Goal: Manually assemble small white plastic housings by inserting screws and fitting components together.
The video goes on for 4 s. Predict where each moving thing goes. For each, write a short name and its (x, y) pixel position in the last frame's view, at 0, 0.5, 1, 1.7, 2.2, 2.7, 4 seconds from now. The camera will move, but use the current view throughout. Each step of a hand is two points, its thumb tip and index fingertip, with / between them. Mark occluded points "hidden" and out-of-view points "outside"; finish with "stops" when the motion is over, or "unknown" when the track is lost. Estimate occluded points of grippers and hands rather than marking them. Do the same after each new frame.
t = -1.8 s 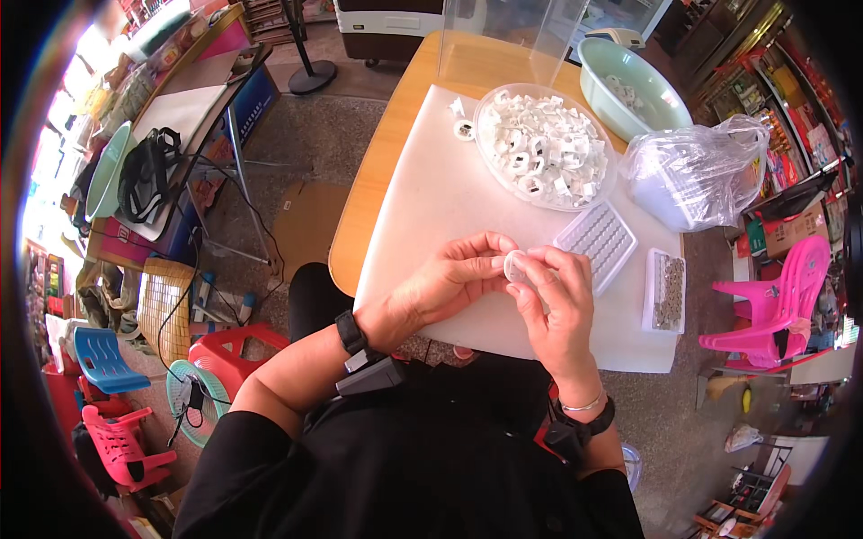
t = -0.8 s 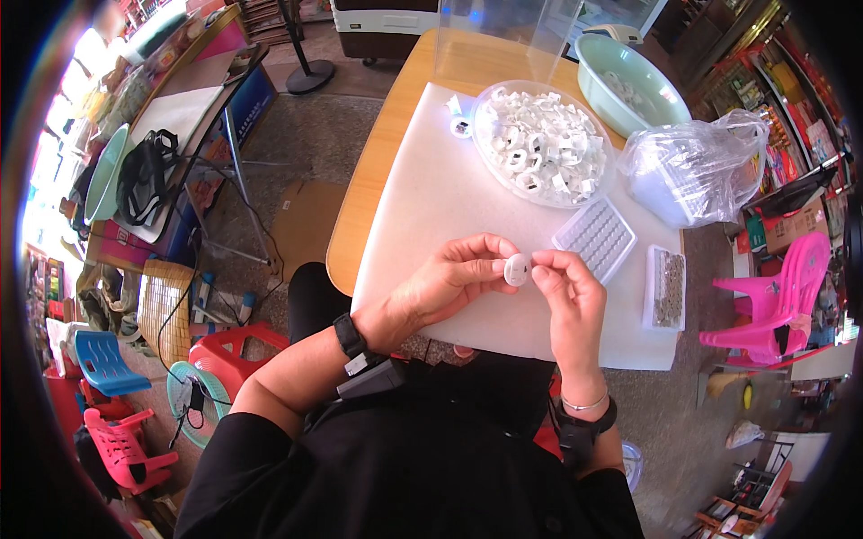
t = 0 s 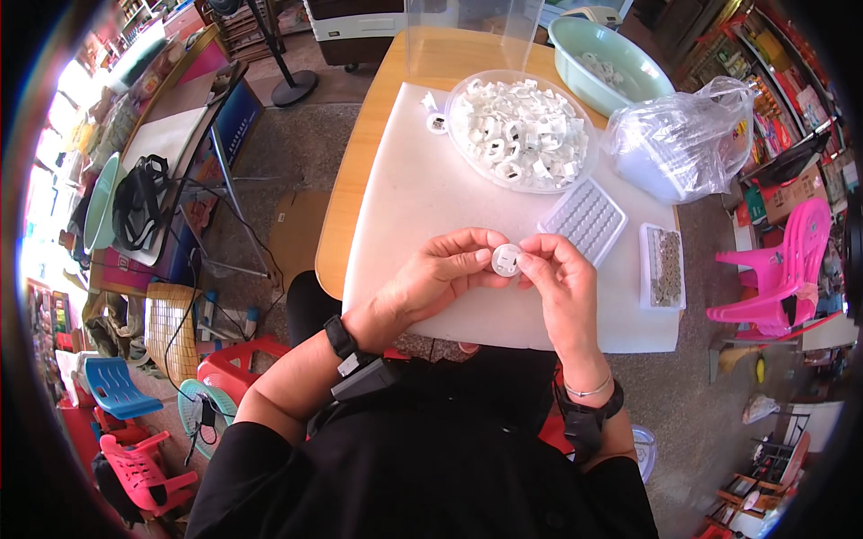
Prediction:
left hand: (484, 246)/(505, 243) (482, 251)/(497, 247) (487, 254)/(501, 252) (490, 260)/(503, 256) stops
right hand: (523, 254)/(521, 251) (518, 275)/(520, 255) (518, 280)/(521, 259) (519, 274)/(512, 248) (524, 269)/(521, 256) (516, 283)/(514, 266) (509, 275)/(517, 265)

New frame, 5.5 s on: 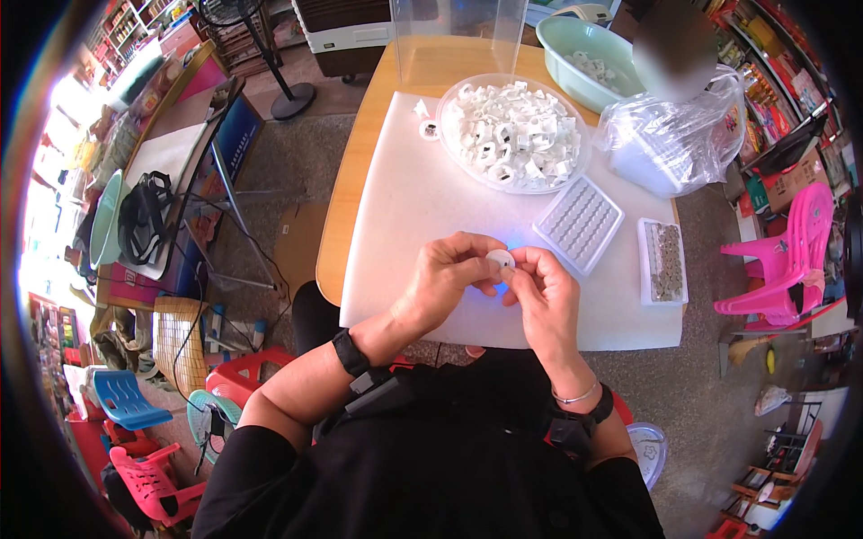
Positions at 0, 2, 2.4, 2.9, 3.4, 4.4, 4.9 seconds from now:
left hand: (495, 264)/(501, 253) (492, 259)/(498, 246) (495, 260)/(502, 240) (496, 255)/(503, 247) (499, 250)/(506, 248) (489, 246)/(504, 243) (486, 244)/(497, 247)
right hand: (510, 268)/(510, 259) (506, 263)/(507, 251) (509, 260)/(508, 250) (509, 262)/(506, 255) (521, 251)/(514, 256) (514, 254)/(517, 246) (503, 267)/(514, 253)

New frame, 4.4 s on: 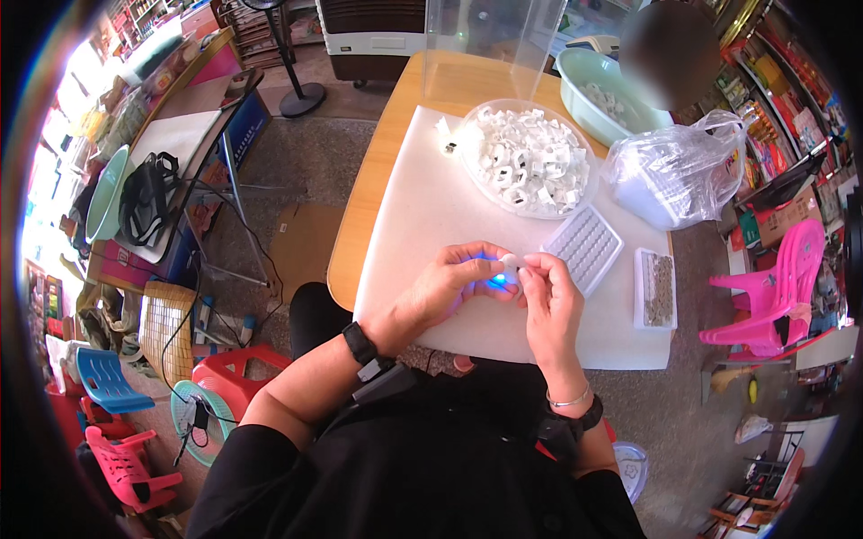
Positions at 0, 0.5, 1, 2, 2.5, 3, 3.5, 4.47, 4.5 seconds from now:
left hand: (500, 263)/(513, 261) (497, 262)/(506, 265) (498, 267)/(504, 262) (500, 268)/(503, 267) (508, 279)/(510, 277) (505, 273)/(512, 271) (500, 266)/(507, 265) (506, 277)/(513, 275) (507, 278)/(513, 276)
right hand: (521, 273)/(525, 266) (511, 284)/(523, 272) (507, 289)/(526, 274) (520, 288)/(526, 276) (524, 284)/(525, 272) (525, 282)/(527, 267) (505, 293)/(525, 277) (502, 301)/(528, 275) (502, 301)/(528, 274)

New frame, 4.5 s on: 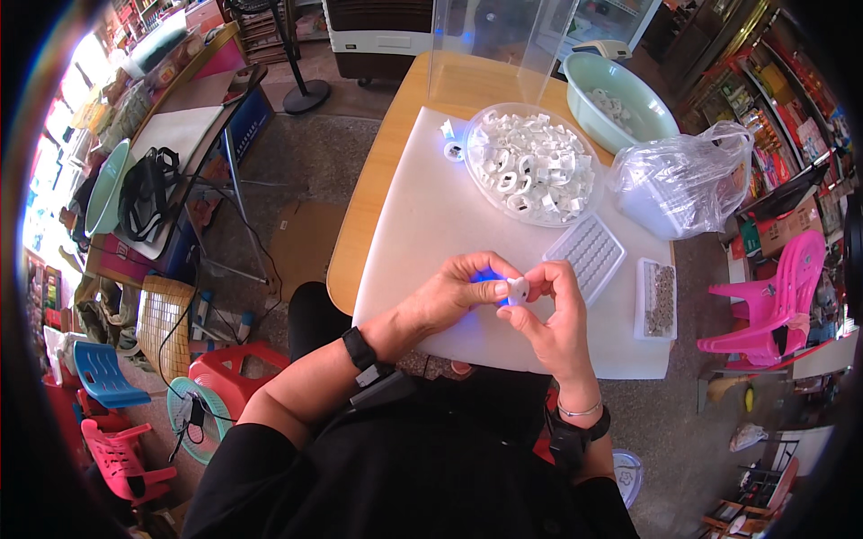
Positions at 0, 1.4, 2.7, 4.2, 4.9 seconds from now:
left hand: (509, 286)/(515, 284) (499, 274)/(514, 272) (506, 272)/(514, 278) (507, 270)/(515, 286) (499, 270)/(512, 270)
right hand: (503, 309)/(530, 283) (532, 292)/(532, 279) (519, 297)/(524, 264) (527, 289)/(526, 266) (509, 299)/(528, 281)

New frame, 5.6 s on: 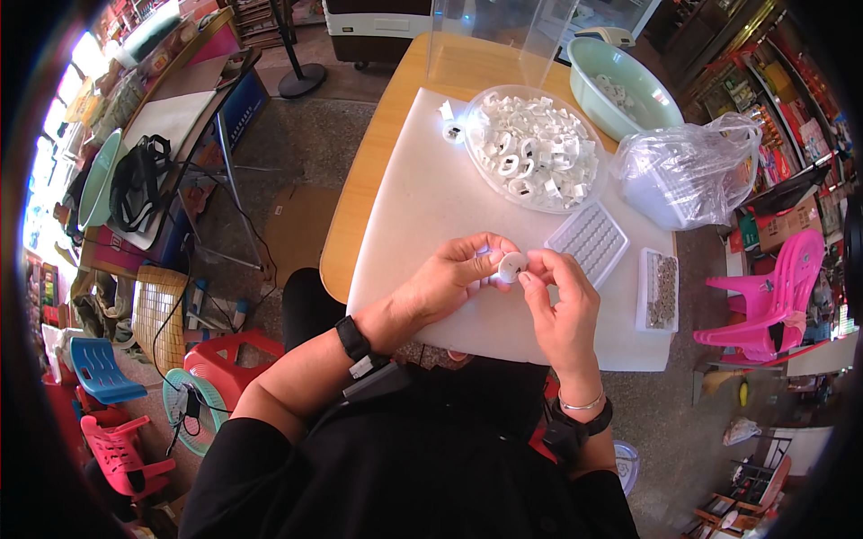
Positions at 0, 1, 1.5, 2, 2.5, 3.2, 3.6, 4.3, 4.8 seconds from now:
left hand: (500, 251)/(515, 255) (496, 243)/(515, 247) (501, 250)/(511, 248) (509, 267)/(520, 257) (507, 265)/(517, 255) (506, 264)/(517, 255) (501, 256)/(514, 246) (504, 262)/(521, 247) (500, 256)/(528, 260)
right hand: (524, 278)/(534, 265) (531, 282)/(537, 258) (514, 278)/(532, 257) (509, 277)/(534, 258) (511, 276)/(534, 256) (505, 276)/(535, 263) (505, 277)/(525, 279) (510, 281)/(530, 256) (515, 286)/(535, 270)

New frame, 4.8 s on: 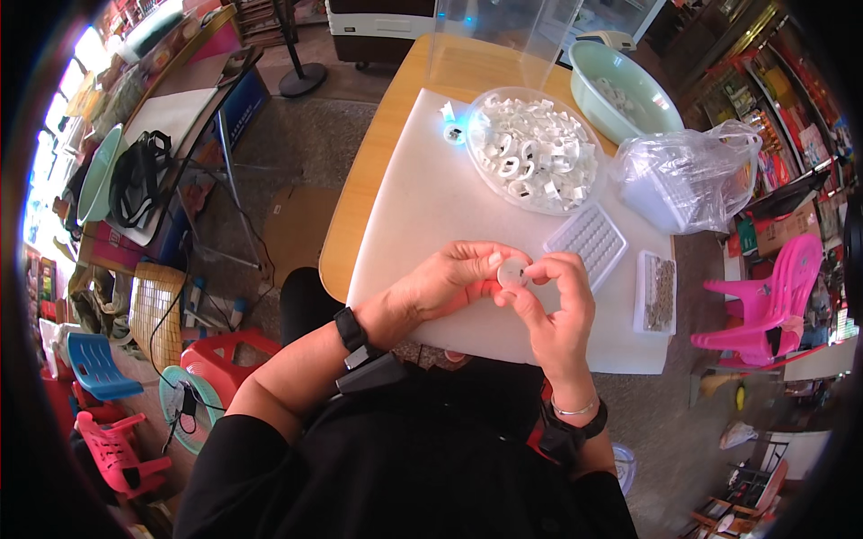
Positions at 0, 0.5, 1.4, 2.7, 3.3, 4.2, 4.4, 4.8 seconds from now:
round white LED housing: (512, 274) (503, 264) (505, 272) (432, 143) (443, 127) (460, 104) stops
small white plastic insert: (448, 110) (448, 110) (448, 110) (448, 110) (447, 130) (446, 164) (476, 235) (494, 265)
left hand: (498, 257)/(526, 262) (491, 239)/(520, 251) (500, 247)/(508, 271) (428, 132)/(438, 130) (449, 97)/(446, 92) (439, 171)/(447, 153) (465, 236)/(470, 215) (482, 266)/(478, 254)
right hand: (513, 287)/(534, 272) (523, 280)/(524, 262) (522, 281)/(519, 258) (506, 287)/(507, 277) (510, 289)/(507, 284) (512, 282)/(511, 279) (513, 275)/(513, 266) (502, 277)/(509, 258)

